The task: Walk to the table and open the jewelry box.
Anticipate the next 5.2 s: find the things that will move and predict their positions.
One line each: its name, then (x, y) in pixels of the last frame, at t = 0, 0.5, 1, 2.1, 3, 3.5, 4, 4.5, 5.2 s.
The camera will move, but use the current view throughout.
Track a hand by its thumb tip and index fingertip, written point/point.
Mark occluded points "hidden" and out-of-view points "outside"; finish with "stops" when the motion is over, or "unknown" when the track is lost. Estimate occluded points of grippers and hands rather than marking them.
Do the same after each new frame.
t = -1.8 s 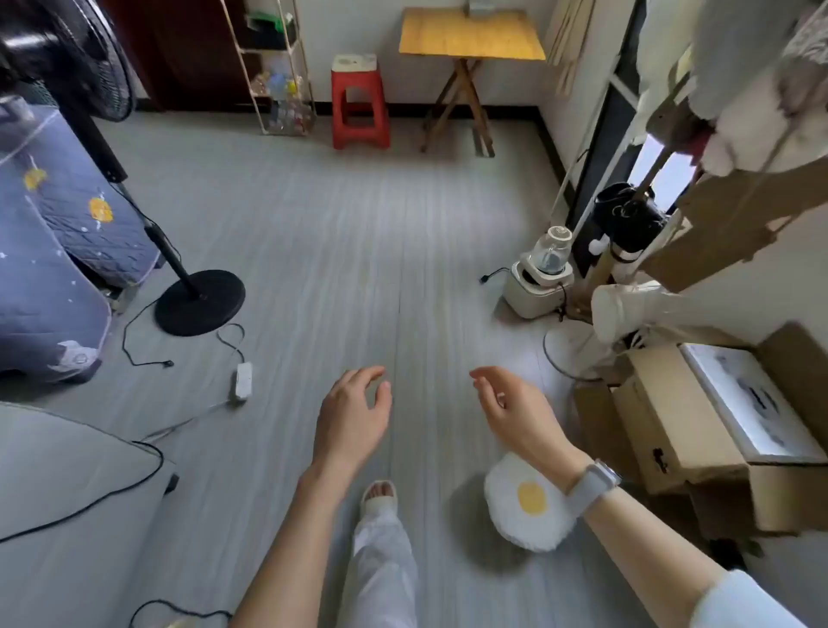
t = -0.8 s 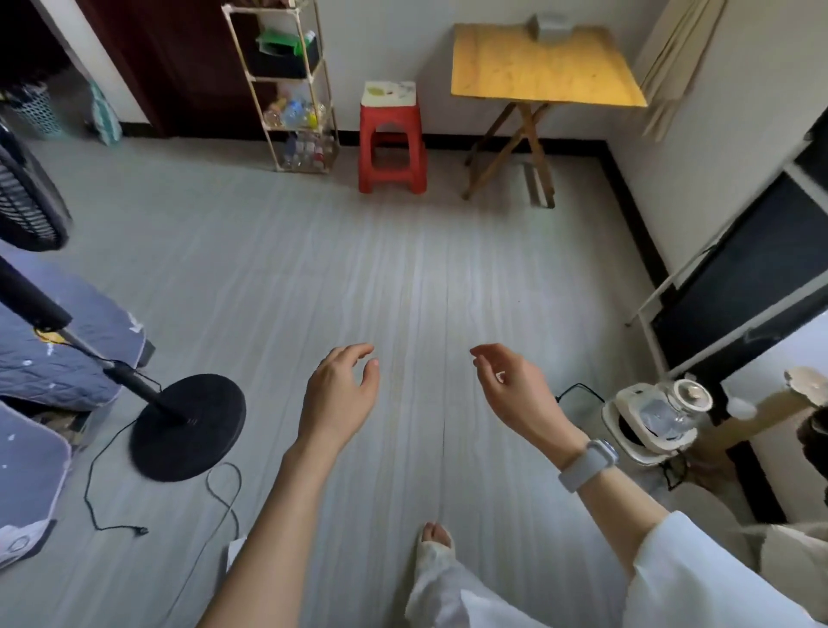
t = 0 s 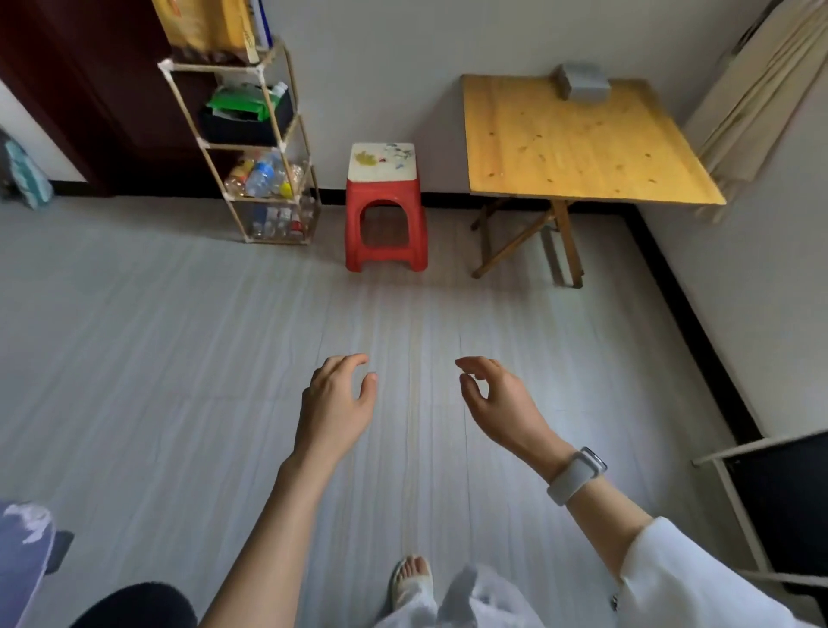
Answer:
gray jewelry box: (583, 82) (583, 82) (583, 82) (583, 82) (580, 81) (581, 89) (561, 95) (520, 104) (514, 105)
left hand: (369, 369)/(364, 351) (387, 193)/(385, 188) (374, 116)/(373, 114) (492, 56)/(495, 59) (566, 69)/(568, 60) (568, 77)/(567, 75) (544, 76)/(548, 74) (501, 84)/(506, 82) (491, 92)/(501, 83)
right hand: (463, 370)/(454, 354) (447, 188)/(442, 188) (421, 111)/(420, 111) (511, 68)/(510, 72) (576, 81)/(584, 91) (577, 87)/(581, 96) (555, 97)/(557, 103) (511, 104)/(519, 108) (492, 107)/(504, 100)

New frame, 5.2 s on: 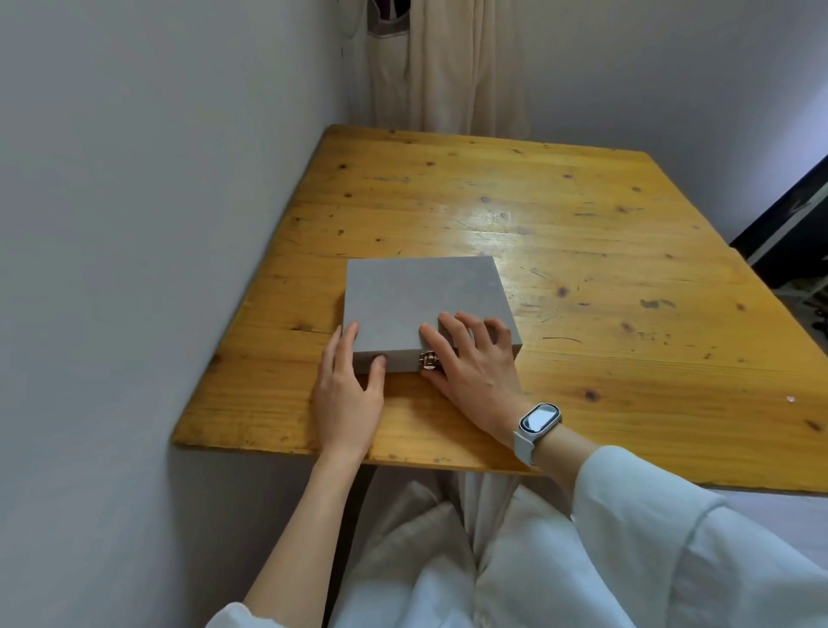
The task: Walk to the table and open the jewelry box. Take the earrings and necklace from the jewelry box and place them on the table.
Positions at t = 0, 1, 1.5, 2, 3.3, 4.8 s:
gray jewelry box: (427, 311) (430, 287) (425, 269) (422, 272) (427, 267) (427, 267)
blue feather earring: hidden (377, 255) (377, 255) hidden (546, 321) (564, 348)
blue feather earring: hidden hidden (385, 218) hidden (567, 340) (634, 340)
left hand: (381, 353)/(353, 316) (360, 233)/(323, 201) (356, 202)/(334, 160) (348, 210)/(336, 164) (528, 320)/(533, 307) (568, 334)/(564, 311)
right hand: (427, 367)/(433, 326) (501, 244)/(538, 189) (472, 205)/(495, 165) (370, 181)/(376, 190) (542, 293)/(543, 301) (610, 299)/(613, 304)

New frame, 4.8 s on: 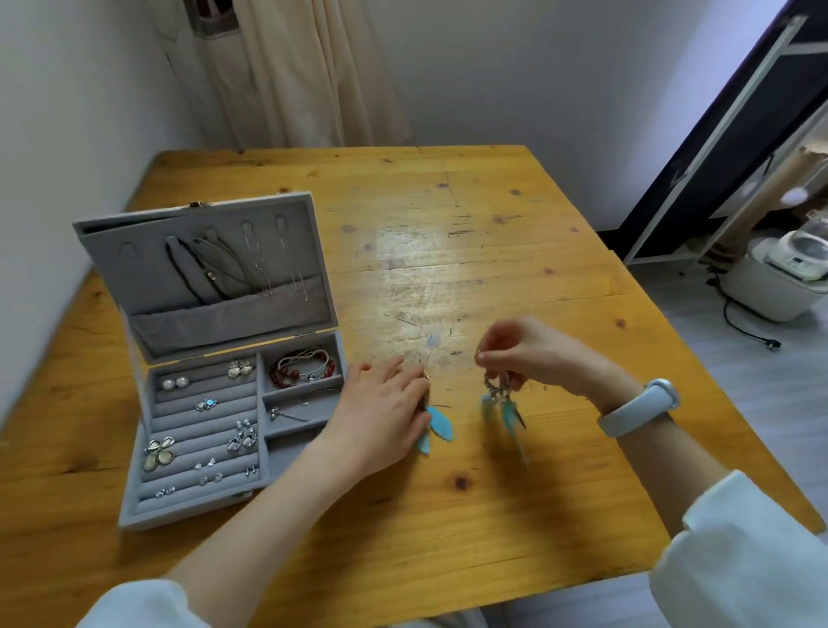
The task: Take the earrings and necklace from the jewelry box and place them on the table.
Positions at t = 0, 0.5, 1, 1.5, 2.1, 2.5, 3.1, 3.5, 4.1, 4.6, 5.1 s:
gray jewelry box: (233, 360) (233, 360) (233, 360) (235, 362) (234, 360) (234, 360) (234, 360) (234, 360) (234, 360) (259, 362) (262, 359)
blue feather earring: (432, 420) (402, 379) stops
blue feather earring: (502, 405) (445, 371) stops
red braided cord necklace: (192, 269) (192, 269) (192, 269) (186, 264) (14, 130) (375, 251) (505, 383) (474, 414) stops
brown cord necklace with pale pendant: (225, 263) (225, 263) (225, 263) (225, 263) (225, 263) (225, 263) (225, 263) (225, 263) (225, 263) (216, 249) (137, 169)
left hand: (433, 404)/(431, 369) (402, 359)/(407, 348) (145, 262)/(131, 207) (138, 291)/(120, 227) (54, 161)/(78, 128) (354, 315)/(369, 316) (474, 428)/(469, 422) (449, 415)/(450, 400) (188, 273)/(178, 229) (171, 289)/(135, 219) (171, 277)/(135, 209)
right hand: (472, 357)/(475, 362) (446, 305)/(439, 298) (233, 274)/(229, 260) (216, 272)/(214, 265) outside (454, 117)/(449, 117) (534, 312)/(525, 308) (514, 316)/(500, 300) (264, 264)/(262, 251) (222, 240)/(241, 237) (132, 81)/(126, 83)

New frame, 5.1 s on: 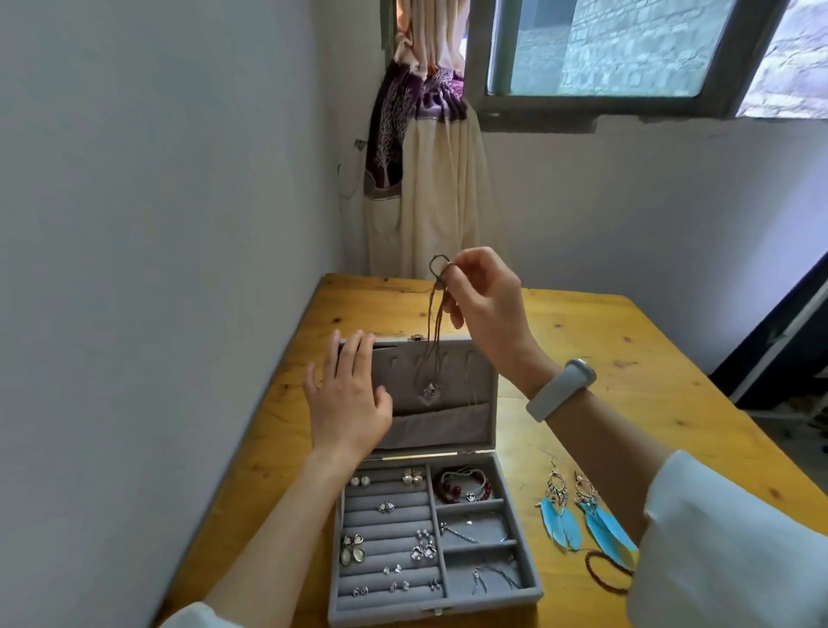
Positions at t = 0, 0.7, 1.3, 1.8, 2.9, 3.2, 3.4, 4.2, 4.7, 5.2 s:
brown cord necklace with pale pendant: (435, 324) (609, 482) (602, 498) (602, 491) (620, 472) (625, 476) (613, 466) (514, 497) (512, 493) (513, 529)
thin silver chain necklace: (499, 400) (499, 400) (488, 412) (493, 425) (500, 407) (489, 399) (484, 397) (457, 405) (455, 403) (447, 405)
left hand: (381, 389)/(371, 334) (541, 496)/(551, 465) (497, 442)/(488, 427) (505, 454)/(512, 443) (520, 419)/(517, 415) (516, 425)/(529, 425) (507, 428)/(522, 428) (451, 420)/(472, 429) (451, 419)/(471, 428) (431, 420)/(452, 429)
right hand: (441, 270)/(447, 274) (677, 459)/(628, 446) (657, 497)/(643, 509) (655, 474)/(635, 506) (701, 453)/(660, 454) (701, 465)/(653, 462) (682, 462)/(652, 431) (504, 453)/(497, 453) (507, 452)/(488, 448) (513, 460)/(508, 473)

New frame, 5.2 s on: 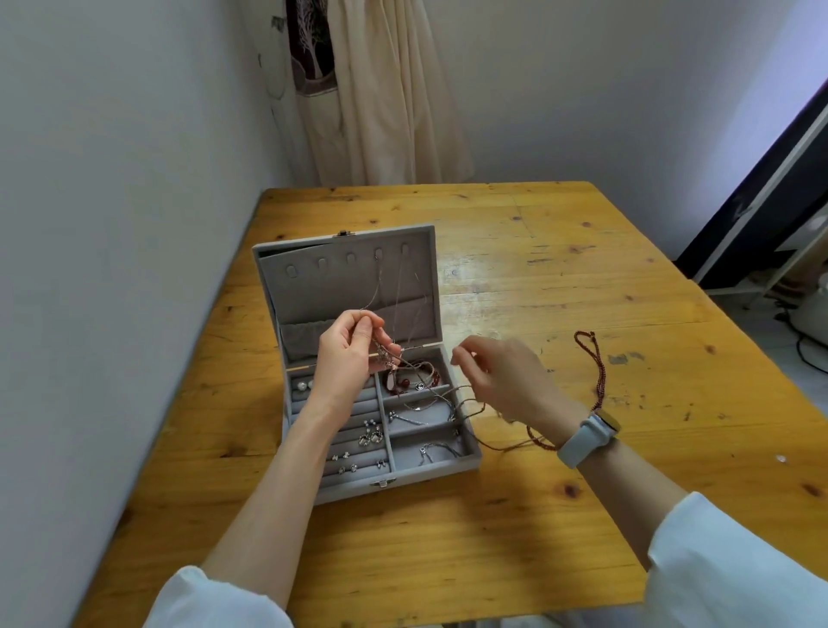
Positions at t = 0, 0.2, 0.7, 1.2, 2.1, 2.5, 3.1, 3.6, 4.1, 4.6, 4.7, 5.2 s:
brown cord necklace with pale pendant: (453, 408) (444, 402) (440, 398) (432, 390) (439, 395) (450, 387) (456, 401) (455, 408) (456, 411) stops
left hand: (366, 317)/(386, 323) (365, 313)/(384, 317) (356, 314)/(377, 318) (348, 313)/(368, 318) (350, 303)/(371, 308) (353, 306)/(373, 309) (368, 314)/(387, 318) (372, 322)/(390, 324) (404, 350)/(396, 331) (401, 367)/(402, 340) (396, 361)/(399, 337) (382, 366)/(391, 336)
right hand: (452, 346)/(450, 359) (430, 355)/(414, 332) (422, 352)/(417, 361) (410, 351)/(402, 346) (405, 354)/(401, 352) (426, 320)/(423, 318) (429, 330)/(441, 331) (409, 350)/(411, 358) (415, 349)/(412, 357) (420, 358)/(413, 355) (420, 359)/(410, 357) (426, 364)/(419, 368)

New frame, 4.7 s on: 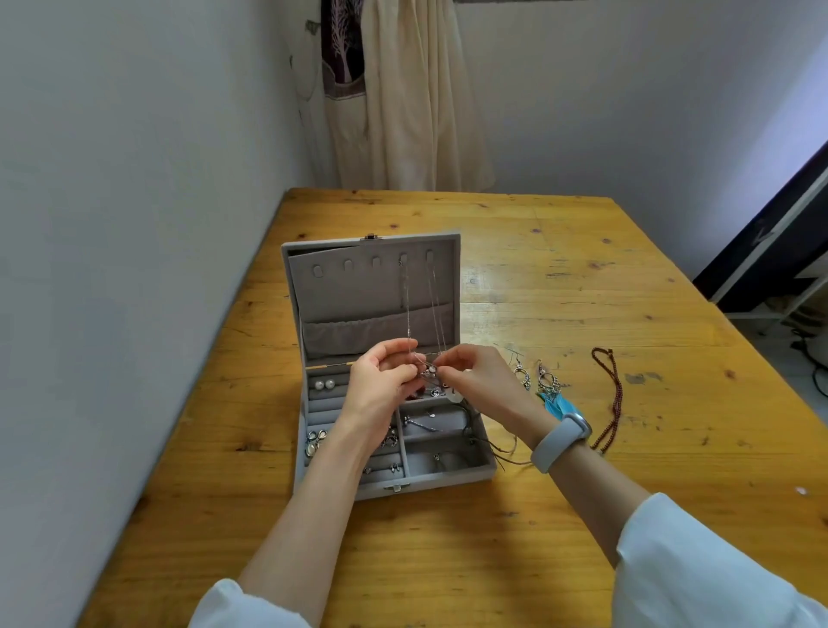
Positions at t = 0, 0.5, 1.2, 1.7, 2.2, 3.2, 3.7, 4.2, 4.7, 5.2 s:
brown cord necklace with pale pendant: (479, 421) (481, 421) (505, 425) (537, 439) (600, 429) outside (671, 427) (634, 362) stops
thin silver chain necklace: (408, 311) (401, 308) (403, 287) (403, 287) (403, 287) hidden hidden hidden hidden (409, 300)
thin silver chain necklace: (436, 304) (436, 304) (462, 321) (477, 320) (445, 312) (440, 301) stops
left hand: (415, 367)/(419, 343) (401, 370)/(412, 341) (425, 368)/(432, 347) (501, 347)/(510, 359) (465, 351)/(471, 354) (721, 363)/(744, 396) (619, 466)/(606, 461) (538, 409)/(527, 390) (349, 286)/(335, 233) (350, 295)/(337, 243)
right hand: (438, 365)/(429, 363) (444, 371)/(437, 374) (507, 376)/(504, 384) (530, 419)/(515, 397) (622, 378)/(602, 363) outside/(803, 242) (653, 378)/(624, 356) (593, 358)/(572, 341) (405, 281)/(419, 285) (406, 237)/(407, 247)

